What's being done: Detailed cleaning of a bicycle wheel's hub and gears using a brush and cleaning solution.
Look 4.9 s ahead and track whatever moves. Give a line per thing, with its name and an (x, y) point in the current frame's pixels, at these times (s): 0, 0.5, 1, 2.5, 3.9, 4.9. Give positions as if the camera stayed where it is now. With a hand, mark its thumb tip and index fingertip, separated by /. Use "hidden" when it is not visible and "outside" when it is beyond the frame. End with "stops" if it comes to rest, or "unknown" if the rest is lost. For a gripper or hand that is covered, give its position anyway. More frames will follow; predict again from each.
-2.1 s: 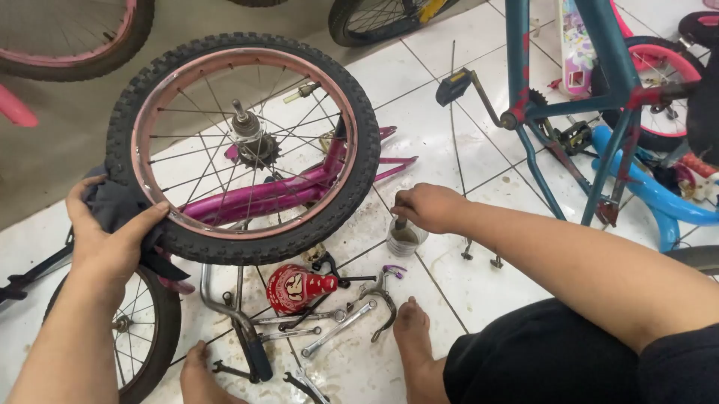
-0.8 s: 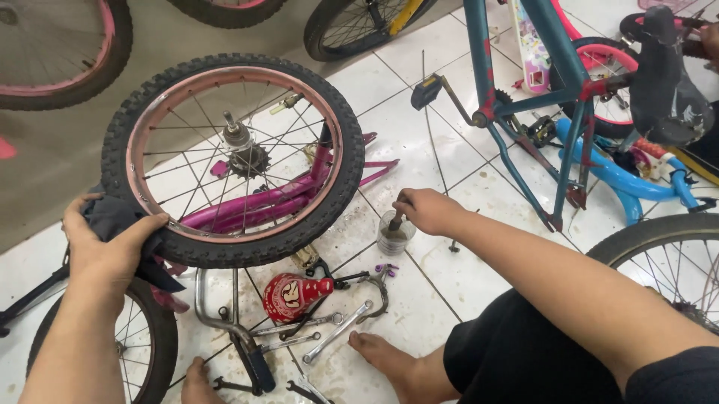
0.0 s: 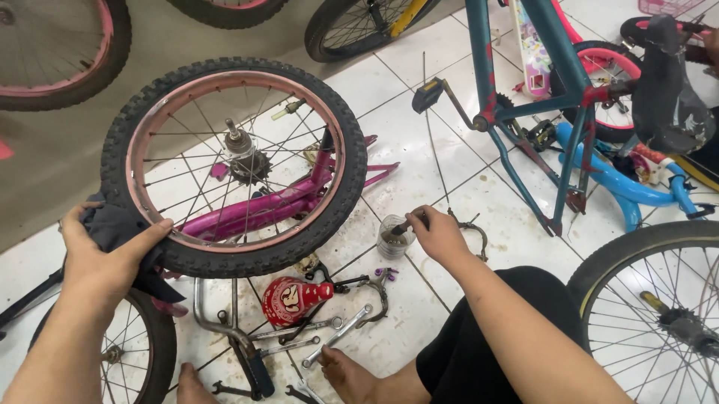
wooden-handled paintbrush: (407, 223) (405, 222) (404, 223) (404, 232) (423, 222) (301, 205)
left hand: (165, 221)/(99, 206) (163, 217)/(96, 209) (159, 217)/(95, 205) (156, 216)/(91, 203) (156, 225)/(101, 205) (177, 240)/(103, 199)
right hand: (410, 215)/(410, 223) (409, 214)/(407, 220) (408, 217)/(405, 223) (407, 232)/(401, 228) (468, 215)/(454, 219) (317, 176)/(321, 177)

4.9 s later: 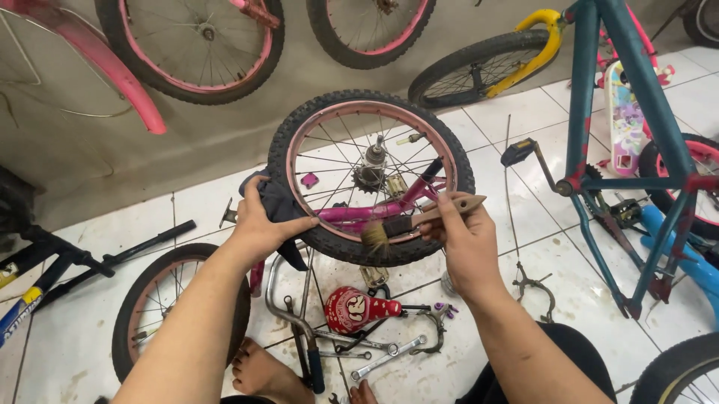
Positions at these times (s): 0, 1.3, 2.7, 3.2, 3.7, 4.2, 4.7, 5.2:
wooden-handled paintbrush: (422, 218) (474, 193) (471, 148) (448, 111) (457, 149) (462, 124) (442, 143) (417, 142)
right hand: (446, 196)/(444, 198) (487, 162)/(480, 176) (483, 119)/(475, 132) (453, 89)/(451, 95) (453, 120)/(459, 134) (464, 102)/(463, 111) (438, 121)/(441, 133) (434, 120)/(429, 129)

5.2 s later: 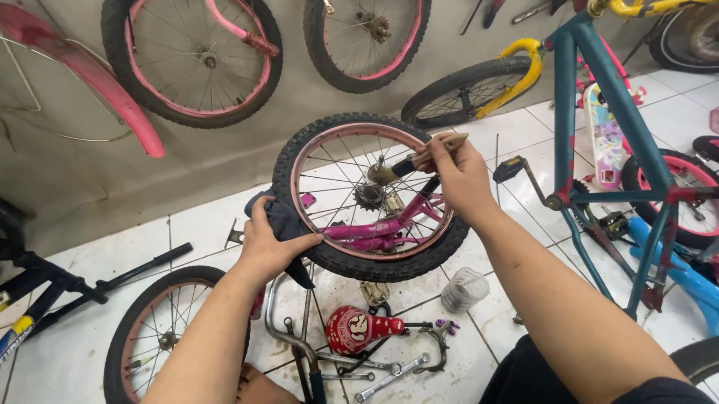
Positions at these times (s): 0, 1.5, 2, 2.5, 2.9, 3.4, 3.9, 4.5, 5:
wooden-handled paintbrush: (416, 160) (417, 162) (411, 166) (433, 162) (423, 155) (387, 172) (386, 179) (402, 179) (401, 225)
right hand: (431, 139)/(426, 148) (430, 151)/(423, 158) (429, 155)/(422, 163) (459, 146)/(451, 153) (444, 138)/(438, 145) (381, 171)/(379, 173) (394, 173)/(387, 178) (412, 176)/(409, 180) (408, 203)/(400, 213)

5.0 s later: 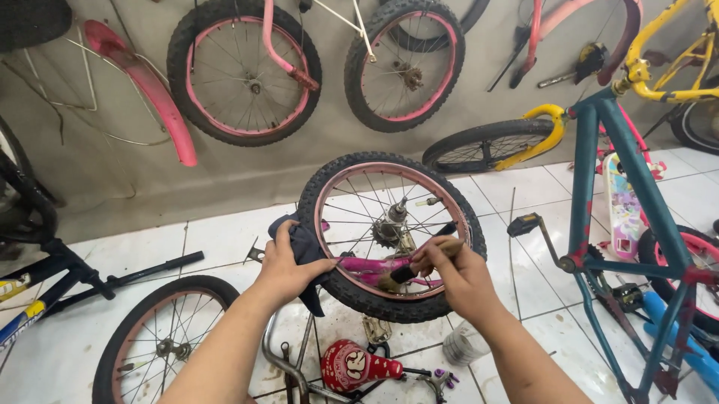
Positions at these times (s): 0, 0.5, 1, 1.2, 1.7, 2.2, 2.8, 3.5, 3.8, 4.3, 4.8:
wooden-handled paintbrush: (418, 265) (430, 226) (426, 233) (418, 233) (458, 255) (408, 265) (447, 276) (383, 238) (353, 208) (360, 176) (356, 204)
left hand: (335, 265)/(294, 225) (336, 265)/(295, 225) (336, 263)/(294, 223) (337, 262)/(295, 223) (337, 263)/(295, 223) (333, 262)/(298, 225) (325, 253)/(296, 222) (322, 249)/(296, 218) stops
right hand: (428, 245)/(418, 254) (446, 222)/(436, 226) (444, 226)/(431, 233) (428, 225)/(421, 232) (475, 239)/(464, 247) (431, 246)/(418, 251) (474, 253)/(459, 260) (394, 218)/(386, 228) (362, 185)/(355, 195) (373, 171)/(367, 171) (367, 180)/(359, 190)

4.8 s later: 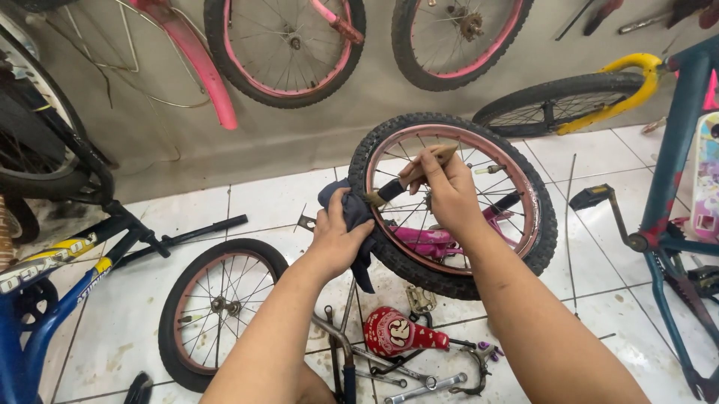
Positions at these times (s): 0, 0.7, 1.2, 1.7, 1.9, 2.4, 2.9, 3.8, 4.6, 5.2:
wooden-handled paintbrush: (411, 177) (419, 133) (423, 124) (415, 119) (434, 118) (430, 121) (427, 125) (436, 130) (453, 132) (464, 132)
left hand: (372, 222)/(345, 191) (376, 224)/(345, 192) (384, 236)/(345, 193) stops
right hand: (426, 151)/(415, 162) (425, 124)/(420, 125) (432, 107)/(427, 108) (421, 107)/(416, 106) (447, 114)/(439, 108) (440, 128)/(431, 121) (432, 130)/(423, 126) (449, 132)/(441, 128) (464, 134)/(457, 130) (468, 136)/(462, 130)

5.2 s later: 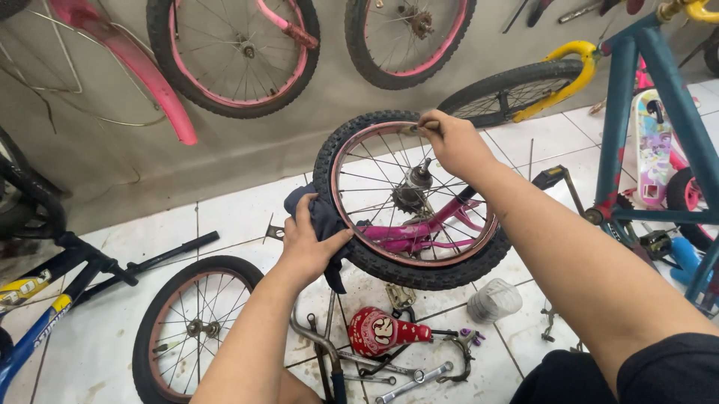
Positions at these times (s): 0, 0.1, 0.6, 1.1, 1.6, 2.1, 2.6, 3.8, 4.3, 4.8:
wooden-handled paintbrush: (422, 127) (429, 127) (443, 127) (438, 124) (443, 136) (475, 136) (491, 157) (469, 170) (484, 167) (504, 155)
right hand: (427, 130)/(421, 125) (434, 128)/(429, 123) (452, 128)/(445, 123) (446, 124)/(440, 119) (445, 139)/(440, 133) (481, 131)/(479, 130) (497, 150)/(498, 150) (477, 165)/(471, 167) (495, 162)/(487, 167) (510, 153)/(506, 152)

